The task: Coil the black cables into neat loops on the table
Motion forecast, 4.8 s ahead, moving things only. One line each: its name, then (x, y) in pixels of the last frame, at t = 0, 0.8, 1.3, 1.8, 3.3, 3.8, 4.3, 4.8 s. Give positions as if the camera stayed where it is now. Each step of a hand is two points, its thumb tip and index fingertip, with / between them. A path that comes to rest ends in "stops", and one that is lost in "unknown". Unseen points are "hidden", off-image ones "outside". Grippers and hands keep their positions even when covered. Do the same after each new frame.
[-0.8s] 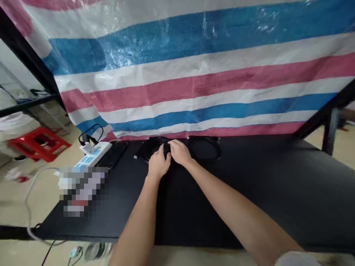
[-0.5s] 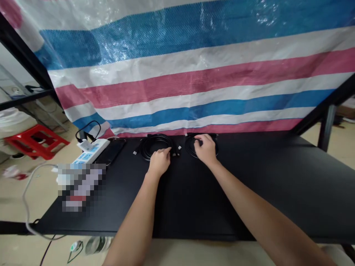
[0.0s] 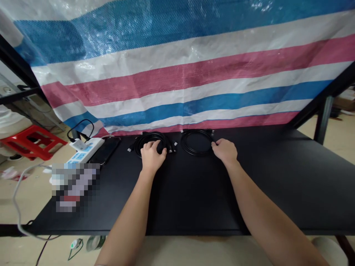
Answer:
black cable: (197, 143) (199, 139) (196, 143) (199, 143) (181, 131) (186, 133) (188, 134) (196, 140)
left hand: (163, 149)/(161, 142) (163, 149)/(165, 148) (179, 149)/(175, 138) unknown
right hand: (211, 143)/(212, 146) (214, 138)/(214, 134) (213, 148)/(212, 144) (233, 134)/(218, 135) (230, 132)/(235, 137) (217, 134)/(225, 137) (198, 142)/(210, 143) (217, 129)/(212, 141)

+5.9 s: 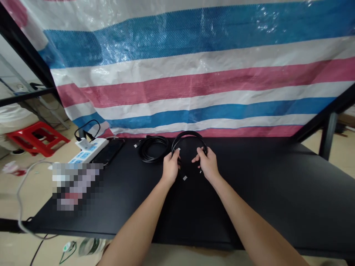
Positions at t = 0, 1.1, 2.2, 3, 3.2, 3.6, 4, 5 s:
black cable: (189, 144) (154, 147) hidden hidden hidden hidden hidden (186, 145)
bundle of coiled black cables: (153, 149) (152, 151) (191, 151) stops
left hand: (181, 146)/(179, 158) (144, 149)/(144, 151) (172, 156)/(172, 150) (167, 154)/(168, 151) (167, 154)/(165, 147) (170, 150)/(169, 145) (170, 152)/(170, 148) (162, 144)/(161, 150)
right hand: (196, 145)/(199, 151) (163, 141)/(163, 137) (205, 147)/(203, 144) (207, 145)/(212, 154) (203, 147)/(210, 154) (204, 148)/(206, 147) (203, 148)/(203, 145) (220, 140)/(211, 144)

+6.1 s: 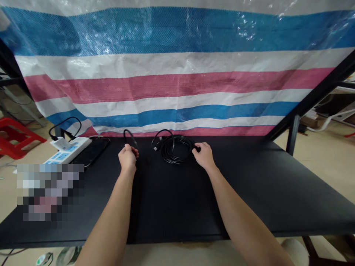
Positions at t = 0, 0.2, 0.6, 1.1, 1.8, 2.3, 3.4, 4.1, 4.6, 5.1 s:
black cable: (155, 140) (142, 141) (144, 140) (153, 141) (151, 139) (148, 140) (146, 141) (163, 140) (167, 140) (152, 146)
left hand: (127, 143)/(130, 149) (119, 148)/(120, 150) (124, 150)/(123, 151) (125, 147)/(126, 150) (123, 146)/(126, 150) (121, 147)/(124, 150) (122, 148)/(125, 151) (113, 147)/(116, 147) stops
right hand: (193, 148)/(191, 144) (195, 147)/(191, 141) (189, 148)/(188, 142) (186, 147)/(187, 140) (194, 144)/(190, 146) (195, 141)/(190, 146) (193, 142)/(189, 140) (219, 127)/(218, 132) (228, 139)/(229, 135) (177, 157)/(187, 153)

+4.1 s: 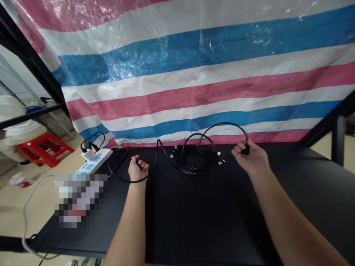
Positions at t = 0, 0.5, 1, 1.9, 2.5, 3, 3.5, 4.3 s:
black cable: (180, 150) (188, 151) (171, 156) (189, 150) (197, 152) (205, 160) (187, 160) (157, 161)
left hand: (134, 157)/(136, 157) (136, 155)/(138, 157) (135, 157)/(138, 158) (160, 147)/(161, 155) (171, 156)/(173, 165) (192, 159)/(190, 161) (175, 151)/(168, 163) (150, 159)/(146, 155)
right hand: (242, 135)/(241, 140) (255, 149)/(255, 144) (197, 169)/(207, 164) (185, 165)/(202, 161) (193, 160)/(206, 164) (216, 150)/(221, 165) (194, 158)/(196, 164) (167, 158)/(167, 162)

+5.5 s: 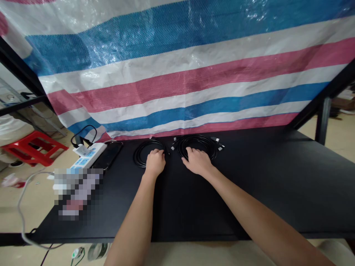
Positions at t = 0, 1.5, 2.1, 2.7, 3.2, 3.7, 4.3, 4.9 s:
black cable: hidden (187, 137) (176, 140) (175, 140) (177, 139) (177, 139) (176, 140) (178, 146)
left hand: (162, 155)/(165, 153) (163, 138)/(165, 147) (126, 142)/(133, 152) (129, 145)/(132, 149) (131, 145)/(132, 150) (130, 145)/(132, 150) (129, 143)/(131, 152) (126, 145)/(129, 151)
right hand: (184, 157)/(186, 153) (228, 129)/(220, 135) (218, 143)/(215, 140) (226, 137)/(223, 139) (220, 140)/(216, 139) (216, 144)/(214, 140) (223, 130)/(225, 139) (245, 127)/(236, 131)

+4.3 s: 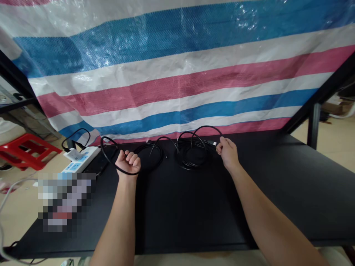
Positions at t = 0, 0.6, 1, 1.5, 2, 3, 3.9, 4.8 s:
black cable: (171, 145) (172, 151) (170, 148) (166, 151) (177, 139) (177, 145) (153, 148) (142, 155)
left hand: (123, 147)/(124, 157) (119, 149)/(121, 156) (112, 155)/(114, 159) (103, 157)/(107, 162) (128, 144)/(134, 153) (157, 144)/(158, 156) (138, 148)/(133, 148) (153, 162)/(153, 158)
right hand: (218, 135)/(220, 144) (238, 133)/(230, 136) (217, 140)/(224, 138) (197, 141)/(206, 142) (207, 137)/(209, 143) (182, 150)/(194, 158) (163, 145)/(165, 146) (156, 151)/(154, 153)

